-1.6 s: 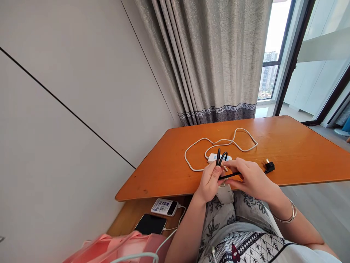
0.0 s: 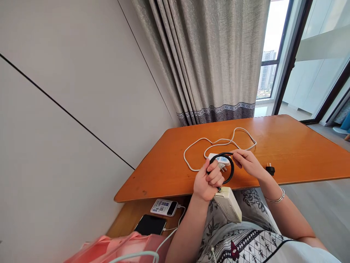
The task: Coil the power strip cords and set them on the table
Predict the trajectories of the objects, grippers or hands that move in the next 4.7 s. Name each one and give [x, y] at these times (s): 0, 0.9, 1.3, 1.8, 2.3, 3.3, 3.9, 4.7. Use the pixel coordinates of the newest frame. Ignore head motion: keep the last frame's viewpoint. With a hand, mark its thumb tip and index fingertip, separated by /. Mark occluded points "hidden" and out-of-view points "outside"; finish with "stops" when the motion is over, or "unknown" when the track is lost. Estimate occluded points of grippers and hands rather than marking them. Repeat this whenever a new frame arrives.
cream power strip with black cord: [228, 203] [216, 194] [222, 203] [219, 198] [219, 200] [223, 195] [228, 163] [229, 163]
left hand: [209, 157]/[207, 172] [200, 158]/[203, 173] [217, 165]/[221, 177] [217, 164]/[218, 179] [214, 159]/[215, 174] [186, 146]/[191, 154] [215, 151]/[210, 164] [217, 153]/[213, 167]
right hand: [232, 154]/[225, 158] [227, 183]/[221, 183] [221, 174]/[217, 163] [227, 164]/[226, 156] [228, 164]/[228, 155] [227, 188]/[219, 189] [228, 172]/[221, 150] [232, 167]/[226, 157]

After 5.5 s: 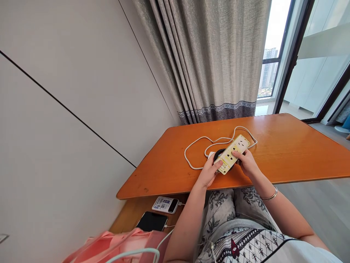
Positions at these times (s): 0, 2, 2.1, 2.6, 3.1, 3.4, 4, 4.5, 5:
cream power strip with black cord: [231, 154] [269, 127] stops
white and blue power strip with white cord: [212, 155] [212, 155] [212, 155] [212, 155] [217, 154] [217, 156] [216, 158] [214, 167] [208, 189]
left hand: [222, 159]/[223, 152] [226, 162]/[228, 158] [227, 162]/[228, 158] [227, 162]/[228, 159] [229, 166]/[230, 159] [226, 166]/[225, 158] [207, 164]/[207, 156] [207, 155]/[204, 152] [207, 155]/[215, 152]
right hand: [231, 151]/[233, 149] [269, 126]/[280, 126] [269, 126]/[282, 126] [277, 127]/[284, 125] [238, 146]/[238, 142] [239, 153]/[236, 150] [226, 169]/[224, 154] [223, 175]/[223, 166] [226, 189]/[225, 169]

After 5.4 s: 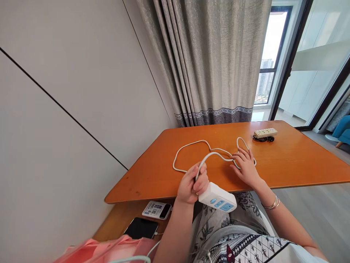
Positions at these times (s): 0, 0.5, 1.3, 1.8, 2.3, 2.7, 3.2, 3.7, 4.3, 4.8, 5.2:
white and blue power strip with white cord: [218, 199] [204, 189] [222, 209] [226, 217] [221, 207] [218, 202] [219, 196] [216, 195] [218, 204] [222, 221] [222, 222]
left hand: [199, 166]/[201, 175] [163, 171]/[171, 177] [217, 174]/[222, 182] [224, 179]/[224, 190] [188, 159]/[190, 173] [181, 160]/[182, 172] [193, 169]/[196, 183] [210, 178]/[215, 189] [207, 172]/[209, 183] [211, 174]/[218, 188] [212, 175]/[220, 188]
right hand: [232, 164]/[229, 158] [237, 162]/[235, 161] [226, 177]/[219, 166] [232, 160]/[225, 160] [231, 178]/[225, 161] [240, 179]/[232, 167] [231, 184]/[223, 179] [229, 191]/[224, 192] [235, 181]/[230, 175] [225, 169]/[214, 157] [226, 169]/[215, 166]

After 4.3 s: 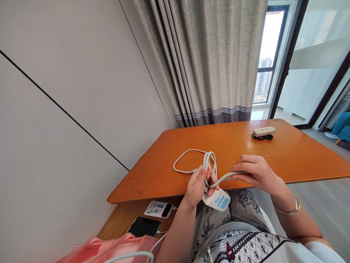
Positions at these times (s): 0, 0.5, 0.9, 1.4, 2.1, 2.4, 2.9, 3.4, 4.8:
white and blue power strip with white cord: [217, 199] [220, 215] [221, 216] [221, 217] [215, 210] [208, 197] [209, 188] [211, 195] [217, 220]
left hand: [205, 169]/[208, 180] [210, 171]/[217, 184] [211, 172]/[219, 184] [212, 176]/[216, 181] [178, 168]/[181, 175] [168, 166]/[172, 174] [200, 172]/[204, 176] [214, 179]/[217, 186] [185, 174]/[191, 184]
right hand: [232, 177]/[228, 172] [223, 166]/[212, 155] [224, 166]/[214, 164] [230, 162]/[218, 158] [225, 172]/[217, 174] [236, 167]/[230, 162] [223, 189]/[218, 191] [218, 201]/[215, 180] [224, 165]/[218, 168]

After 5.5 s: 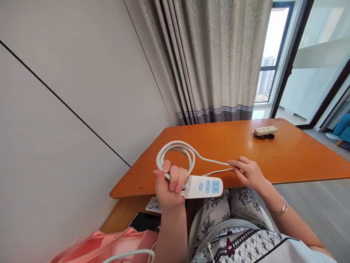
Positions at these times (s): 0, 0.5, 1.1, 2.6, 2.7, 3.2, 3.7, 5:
white and blue power strip with white cord: [203, 187] [210, 186] [216, 215] [202, 179] [200, 170] [212, 170] [219, 216] [221, 215]
left hand: [156, 171]/[167, 176] [206, 170]/[210, 171] [212, 190]/[225, 192] [199, 173]/[206, 176] [209, 176]/[216, 181] [221, 180]/[213, 185] [221, 187]/[225, 177] [223, 174]/[221, 175]
right hand: [234, 166]/[226, 163] [225, 190]/[221, 189] [224, 181]/[215, 173] [224, 199]/[216, 189] [224, 206]/[217, 199] [238, 200]/[227, 195] [228, 174]/[227, 146] [230, 154]/[227, 150]

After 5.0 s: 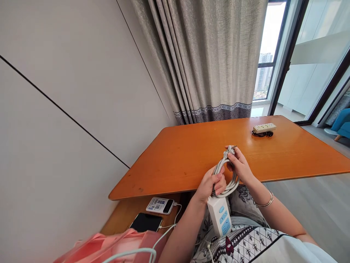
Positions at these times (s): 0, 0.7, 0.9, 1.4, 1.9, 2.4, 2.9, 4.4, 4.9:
white and blue power strip with white cord: [220, 214] [218, 207] [220, 198] [222, 196] [223, 193] [221, 189] [216, 182] [234, 156] [234, 156]
left hand: [221, 174]/[220, 175] [227, 177]/[226, 174] [224, 169]/[225, 172] [217, 164]/[218, 169] [212, 163]/[216, 165] [201, 157]/[206, 158] [187, 153]/[187, 158] [218, 165]/[219, 156] [221, 169]/[220, 162]
right hand: [228, 153]/[225, 149] [224, 158]/[225, 164] [219, 163]/[222, 169] [220, 164]/[218, 156] [230, 154]/[225, 157] [232, 161]/[217, 156] [221, 192]/[217, 179] [232, 153]/[232, 153] [234, 153]/[234, 152]

